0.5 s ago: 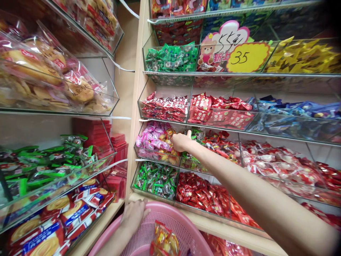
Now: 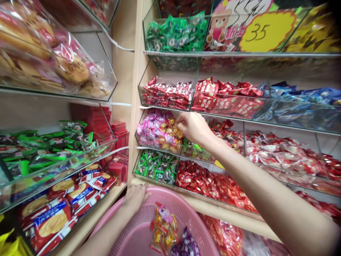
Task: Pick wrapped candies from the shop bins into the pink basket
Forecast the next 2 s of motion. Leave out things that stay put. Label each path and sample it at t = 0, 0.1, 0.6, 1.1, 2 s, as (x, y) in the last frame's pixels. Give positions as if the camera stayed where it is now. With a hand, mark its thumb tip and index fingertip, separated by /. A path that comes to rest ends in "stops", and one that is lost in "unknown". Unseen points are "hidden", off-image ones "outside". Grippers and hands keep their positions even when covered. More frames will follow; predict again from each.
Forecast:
pink plastic basket: (152, 228) (154, 233) (154, 235) (152, 231) (151, 235)
yellow candy with red-edged wrapper: (177, 129) (173, 152) (175, 213) (175, 219) (175, 219)
pink wrapped candy: (165, 215) (165, 215) hidden hidden (182, 224)
right hand: (180, 127)/(177, 128) (182, 146)/(176, 145) (179, 203)/(173, 204) (186, 232)/(181, 238) (184, 233)/(181, 225)

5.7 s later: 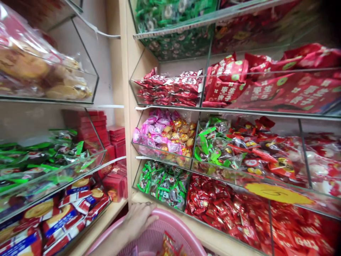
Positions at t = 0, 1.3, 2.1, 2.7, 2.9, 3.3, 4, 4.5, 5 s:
pink plastic basket: (149, 240) (138, 238) (138, 247) outside outside (139, 254) (139, 243) (138, 241) (139, 240)
pink wrapped candy: hidden hidden hidden (129, 246) (128, 247) outside outside stops
pink wrapped candy: hidden hidden hidden hidden hidden hidden hidden (160, 141) (155, 134)
left hand: (157, 215)/(156, 212) (134, 211)/(135, 206) (133, 211)/(134, 206) (134, 212)/(135, 207) (135, 212)/(134, 207) (134, 211)/(134, 207) (134, 211)/(135, 206) stops

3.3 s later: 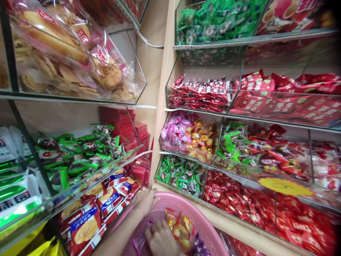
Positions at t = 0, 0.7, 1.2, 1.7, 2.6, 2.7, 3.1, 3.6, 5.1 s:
pink plastic basket: (166, 231) (165, 223) (163, 222) (164, 221) (165, 235) (165, 236) (166, 239) (166, 232) (168, 234)
pink wrapped candy: (159, 227) (154, 237) stops
pink wrapped candy: hidden hidden (186, 138) (187, 133) (156, 218) (155, 219) (156, 225) stops
right hand: (151, 236)/(148, 229) (188, 150)/(186, 148) (187, 141)/(186, 140) (192, 135)/(188, 135) (161, 223)/(159, 223) (158, 228)/(156, 227) (165, 220)/(165, 215) (171, 252)/(166, 218) (184, 135)/(182, 126)

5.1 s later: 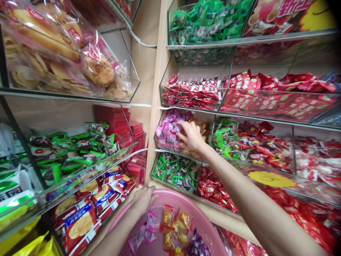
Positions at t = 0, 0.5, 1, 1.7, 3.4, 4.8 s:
pink plastic basket: (163, 229) (164, 234) (162, 232) (163, 222) (164, 232) (163, 226)
pink wrapped candy: (178, 130) (175, 151) (153, 224) (152, 224) (152, 224) hidden
pink wrapped candy: hidden hidden hidden hidden (160, 207) (155, 222)
right hand: (178, 133)/(176, 124) (177, 158)/(181, 143) (159, 232)/(156, 223) (166, 179)/(164, 176) (163, 197)/(161, 202) (161, 140)/(162, 127)

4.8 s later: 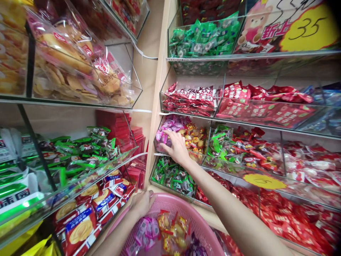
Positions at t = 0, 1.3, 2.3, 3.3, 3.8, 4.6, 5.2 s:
pink plastic basket: (163, 231) (164, 238) (160, 222) (157, 220) (156, 220) (159, 230) (160, 236)
pink wrapped candy: (163, 138) (155, 217) hidden hidden hidden hidden hidden
yellow candy with red-edged wrapper: hidden hidden hidden (166, 136) (166, 136) (170, 140) (180, 226)
right hand: (161, 144)/(162, 131) (151, 226)/(157, 218) (171, 162)/(169, 164) (170, 138)/(173, 141) (171, 135)/(173, 138) (178, 138)/(176, 140) (187, 220)/(188, 227)

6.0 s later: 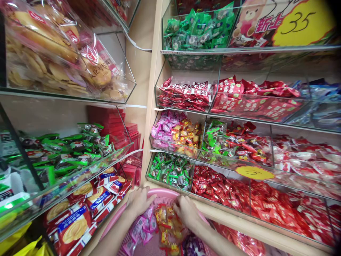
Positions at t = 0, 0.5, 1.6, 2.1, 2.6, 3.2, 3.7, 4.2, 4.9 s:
pink plastic basket: (157, 228) (157, 226) (158, 214) (159, 227) (163, 232) (162, 229) (160, 221) (158, 215) (156, 208)
pink wrapped candy: hidden hidden (168, 129) (174, 136) (158, 224) (150, 232) hidden hidden hidden
right hand: (177, 203)/(177, 206) (183, 205)/(178, 206) (166, 129)/(168, 129) (171, 139)/(172, 141) (162, 228)/(163, 226) (154, 254)/(153, 244) (148, 244)/(154, 241) (156, 189)/(156, 185) (175, 124)/(174, 119)

